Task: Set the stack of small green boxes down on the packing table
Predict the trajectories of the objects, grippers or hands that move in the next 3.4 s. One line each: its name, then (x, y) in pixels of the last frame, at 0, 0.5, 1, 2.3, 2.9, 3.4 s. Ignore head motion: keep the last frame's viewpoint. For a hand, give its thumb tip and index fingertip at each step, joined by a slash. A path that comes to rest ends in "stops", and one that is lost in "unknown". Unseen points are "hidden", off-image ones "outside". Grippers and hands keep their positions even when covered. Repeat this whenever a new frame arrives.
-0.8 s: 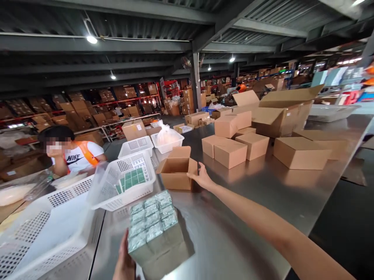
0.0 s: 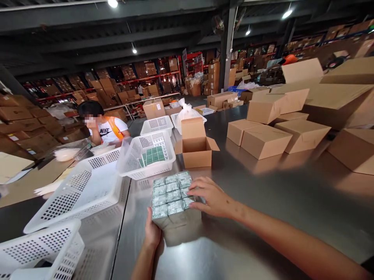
clear plastic wrap: hidden (191, 202) (190, 197) (187, 178) (210, 191) (210, 191)
left hand: (152, 205)/(162, 198) (149, 204)/(157, 195) (148, 225)/(140, 199) (183, 223)/(158, 212) (178, 223)/(158, 212) (181, 221)/(156, 208)
right hand: (190, 207)/(187, 199) (190, 181)/(189, 186) (185, 196)/(184, 187) (183, 163)/(183, 164) (184, 180)/(185, 182) (173, 176)/(173, 172)

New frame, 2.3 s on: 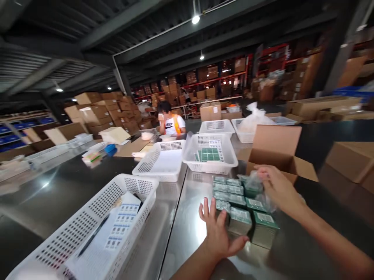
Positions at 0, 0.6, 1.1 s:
clear plastic wrap: (259, 191) (289, 221) (289, 221)
right hand: (257, 172)/(255, 175) (249, 193)/(249, 194) (238, 182)/(237, 178)

